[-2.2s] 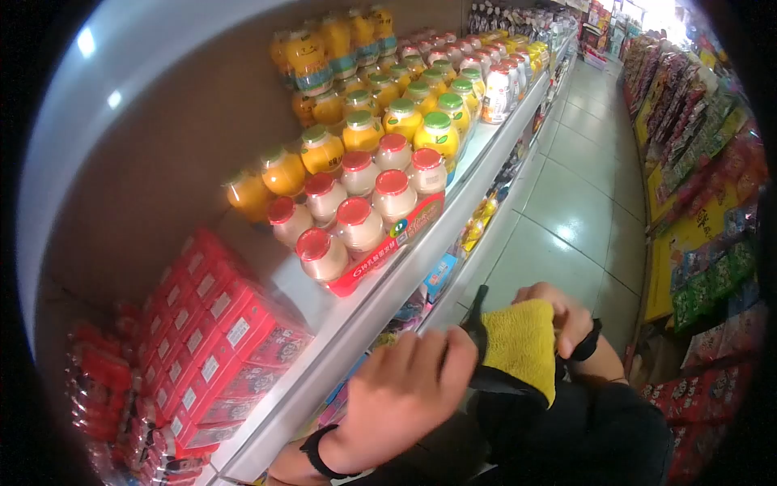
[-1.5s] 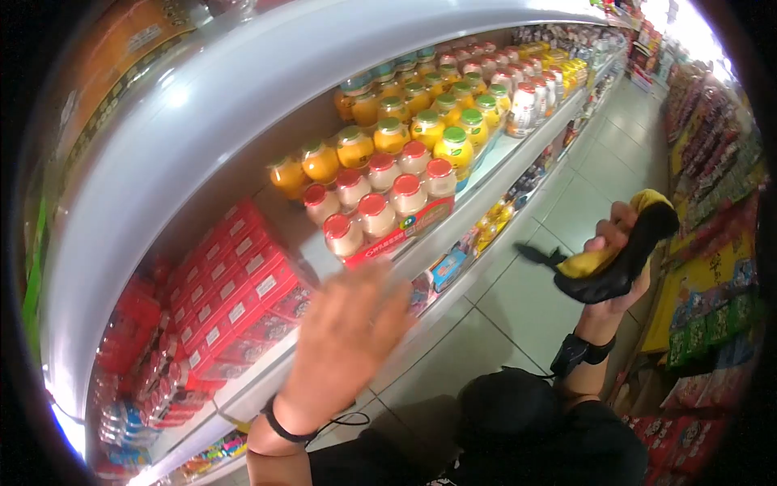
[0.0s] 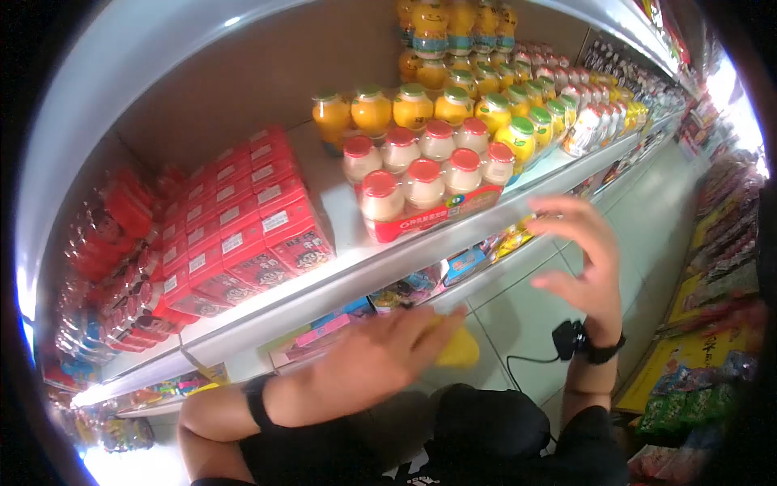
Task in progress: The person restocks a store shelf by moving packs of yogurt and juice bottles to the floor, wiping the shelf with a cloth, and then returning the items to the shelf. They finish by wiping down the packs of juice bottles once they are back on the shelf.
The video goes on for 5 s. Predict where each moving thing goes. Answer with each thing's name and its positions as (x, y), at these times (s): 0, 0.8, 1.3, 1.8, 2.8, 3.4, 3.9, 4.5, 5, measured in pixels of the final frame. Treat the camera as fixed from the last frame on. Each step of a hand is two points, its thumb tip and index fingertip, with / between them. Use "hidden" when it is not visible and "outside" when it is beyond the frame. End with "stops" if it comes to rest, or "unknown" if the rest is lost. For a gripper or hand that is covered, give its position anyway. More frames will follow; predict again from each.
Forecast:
yellow and black cloth: (452, 346) (464, 423) (470, 433) (456, 446) (370, 390) (458, 333) (329, 138) (407, 163) (400, 110)
red-capped yogurt bottle pack: (437, 192) (417, 201) (420, 199) (493, 315) (460, 362) stops
red-capped yogurt bottle pack: (416, 146) (394, 162) (395, 158) (496, 216) (463, 342) stops
left hand: (407, 348)/(455, 303) (415, 418)/(456, 398) (420, 431)/(467, 415) (406, 441)/(450, 424) (363, 383)/(383, 349) (367, 336)/(390, 318) (301, 317)/(298, 285) (291, 312)/(303, 286) (294, 313)/(304, 285)
right hand: (533, 295)/(534, 232) (448, 219)/(382, 127) (449, 218)/(392, 136) (507, 299)/(467, 204) (467, 356)/(459, 330) (454, 344)/(442, 298) (346, 192)/(341, 174) (404, 191)/(417, 178) (396, 123)/(406, 87)

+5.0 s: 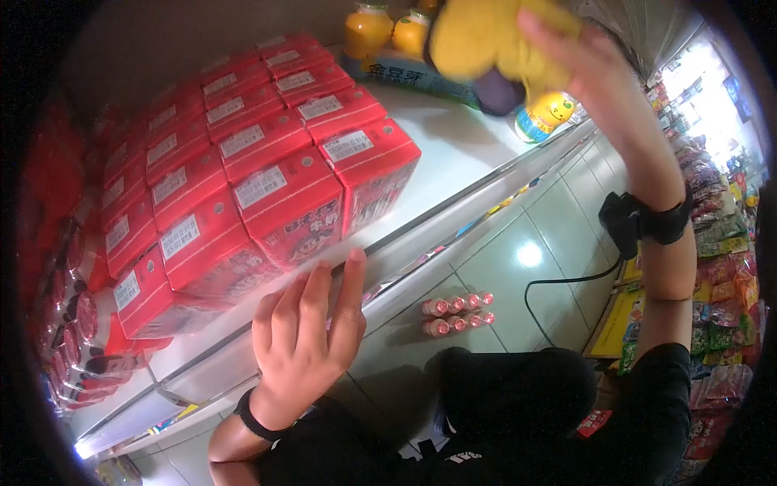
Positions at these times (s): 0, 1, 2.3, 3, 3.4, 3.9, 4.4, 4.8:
yellow and black cloth: (498, 43) (222, 107) (542, 283) (437, 98) (380, 53) (437, 100) (395, 107) (381, 82)
yellow juice bottle pack: (407, 51) (602, 182) hidden (509, 290) stops
left hand: (332, 299)/(351, 254) (340, 296)/(347, 250) (566, 318)/(583, 301) (366, 301)/(373, 266) (348, 308)/(343, 270) (342, 317)/(335, 274) (343, 312)/(346, 273) (343, 312)/(348, 263)
right hand: (513, 53)/(502, 22) (611, 233)/(633, 171) (582, 308)/(574, 198) (462, 115)/(438, 68) (353, 64)/(347, 51) (440, 132)/(414, 111) (372, 130)/(334, 105) (381, 80)/(355, 85)

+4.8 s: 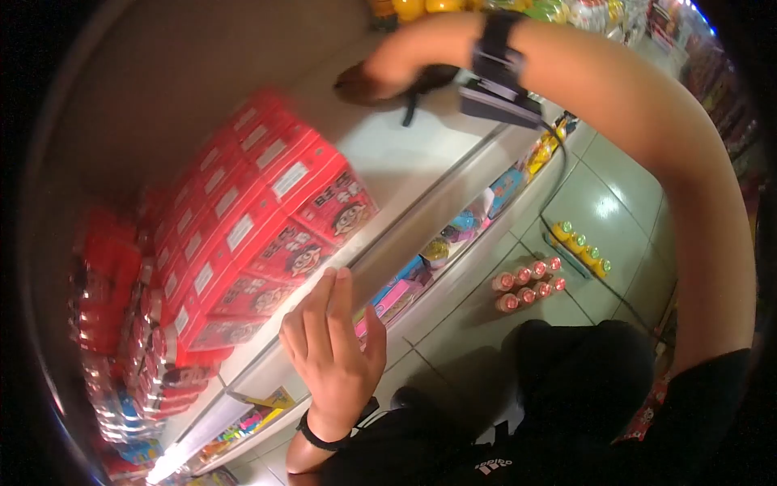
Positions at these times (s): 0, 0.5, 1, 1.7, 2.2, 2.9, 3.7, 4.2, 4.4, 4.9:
yellow and black cloth: (376, 87) (336, 107) (407, 83) (445, 152) (418, 116) (273, 181) stops
red-capped yogurt bottle pack: (532, 294) (532, 294) (532, 294) (532, 294) (532, 294) (532, 294) (532, 294) (529, 296) (527, 306) (605, 181)
left hand: (363, 305)/(347, 264) (363, 297)/(349, 261) (360, 299)/(349, 262) (357, 300)/(347, 264) (356, 302)/(347, 265) (354, 300)/(349, 266) (484, 388)/(498, 378) (480, 380)/(495, 370) (481, 372)/(493, 363) (479, 349)/(497, 342)
right hand: (369, 89)/(351, 101) (311, 105)/(311, 101) (395, 96)/(380, 88) (456, 156)/(418, 148) (425, 125)/(396, 121) (588, 225)/(531, 252) (531, 296)/(512, 270) (529, 299)/(523, 286) (527, 308)/(523, 297) (619, 209)/(631, 146)

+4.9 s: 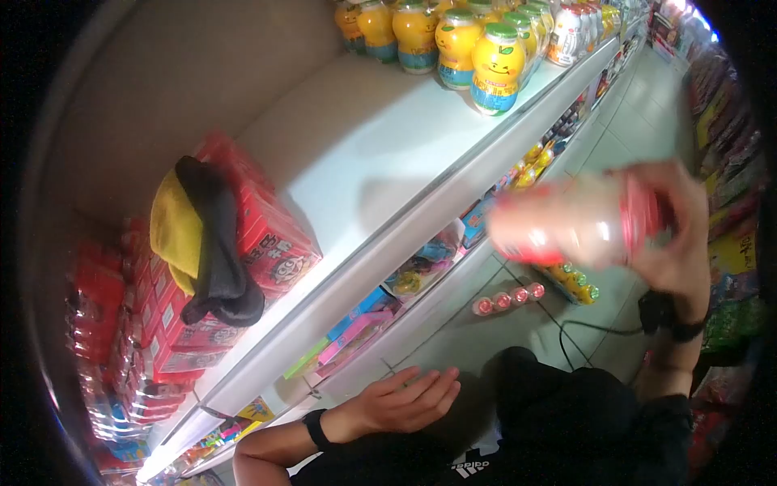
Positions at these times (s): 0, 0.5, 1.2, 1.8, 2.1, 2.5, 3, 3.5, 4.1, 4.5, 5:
red-capped yogurt bottle pack: (577, 221) (329, 155) (300, 101) stops
red-capped yogurt bottle pack: (509, 299) (509, 299) (509, 299) (503, 301) (517, 297) (387, 119) (319, 129) (328, 127) (343, 130) stops
left hand: (436, 387)/(454, 383) (441, 421)/(460, 409) (433, 414)/(450, 407) (427, 404)/(443, 397) (424, 391)/(441, 380) (432, 389)/(451, 378) (428, 401)/(443, 385) (451, 412)/(468, 400) (432, 406)/(449, 395) (410, 392)/(423, 380) (407, 378)/(421, 369)
right hand: (592, 257)/(612, 179) (355, 153)/(317, 108) (500, 177)/(505, 166) (515, 311)/(516, 286) (545, 320)/(542, 283) (453, 141)/(419, 59) (361, 110)/(262, 62) (360, 138)/(269, 95) (534, 120)/(521, 107) (565, 255)/(578, 235) (551, 279)/(566, 259)

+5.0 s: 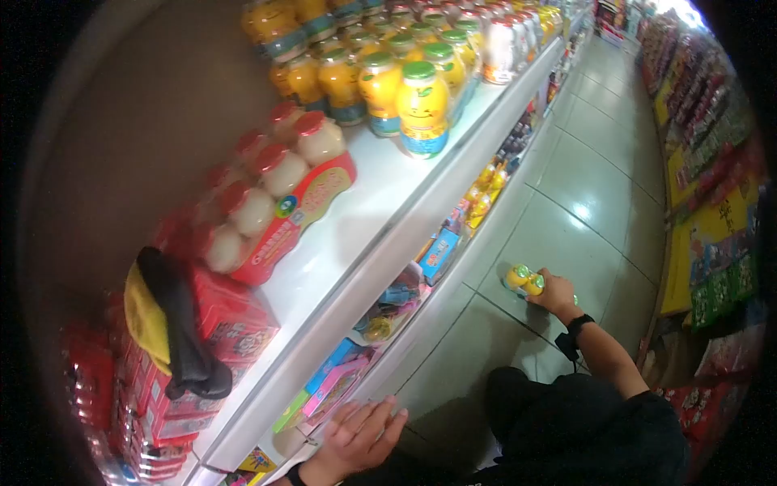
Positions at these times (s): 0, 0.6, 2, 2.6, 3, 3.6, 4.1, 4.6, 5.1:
yellow and black cloth: (168, 322) (163, 306) (491, 332) (467, 323) hidden hidden hidden hidden hidden
yellow juice bottle pack: (534, 287) (534, 285) (568, 239) (560, 237) stops
yellow juice bottle pack: (439, 97) (439, 97) (439, 97) (439, 97) (439, 97) (417, 103) (430, 113) (420, 111) (438, 117)
yellow juice bottle pack: (393, 83) (393, 83) (393, 83) (393, 83) (393, 83) (377, 77) (395, 76) (385, 81) (399, 86)
left hand: (385, 421)/(396, 412) (184, 356)/(154, 313) (508, 351)/(509, 348) (493, 335)/(494, 332) (522, 316)/(521, 317) (513, 330)/(513, 328) (518, 329)/(517, 327) (514, 326)/(517, 321) (521, 324)/(522, 318)
right hand: (528, 296)/(539, 273) (529, 296)/(539, 274) (562, 246)/(572, 222) (562, 180)/(567, 158) (477, 76)/(387, 10) (460, 102)/(376, 43) (479, 98)/(388, 47) (477, 111)/(377, 59) (478, 114)/(394, 54)

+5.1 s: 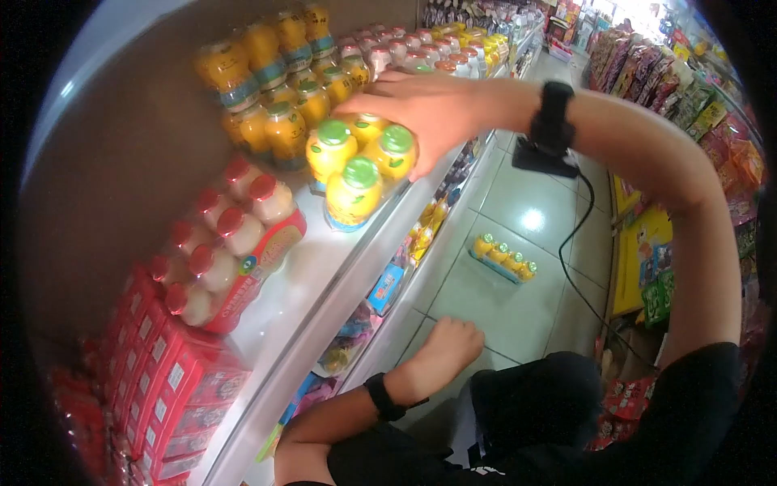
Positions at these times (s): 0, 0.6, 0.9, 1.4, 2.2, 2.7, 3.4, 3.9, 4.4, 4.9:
yellow and black cloth: hidden hidden (449, 365) (436, 361) (428, 361) (443, 341) (316, 239) (311, 237) (317, 235) (320, 232)
yellow juice bottle pack: (379, 173) (520, 218) (499, 269) (489, 284) (492, 279) (490, 279) (494, 288) stops
yellow juice bottle pack: (344, 143) (482, 280) (513, 241) (490, 265) (499, 260) (495, 259) (497, 270) stops
yellow juice bottle pack: (273, 55) (273, 55) (273, 55) (273, 55) (273, 55) (273, 55) (273, 55) (277, 61) (281, 67) (515, 220)
left hand: (469, 346)/(469, 341) (444, 362)/(450, 357) (438, 359)/(442, 355) (428, 364)/(431, 361) (421, 367)/(423, 363) (433, 353)/(440, 343) (337, 292)/(327, 266) (335, 288)/(327, 278) (336, 292)/(329, 269) (330, 294)/(331, 257)
right hand: (417, 164)/(340, 110) (513, 247)/(537, 210) (506, 282)/(530, 237) (489, 292)/(492, 256) (492, 289)/(493, 257) (497, 286)/(504, 251) (329, 76)/(308, 15) (274, 60)/(255, 24) (302, 70)/(268, 30) (515, 246)/(523, 189)

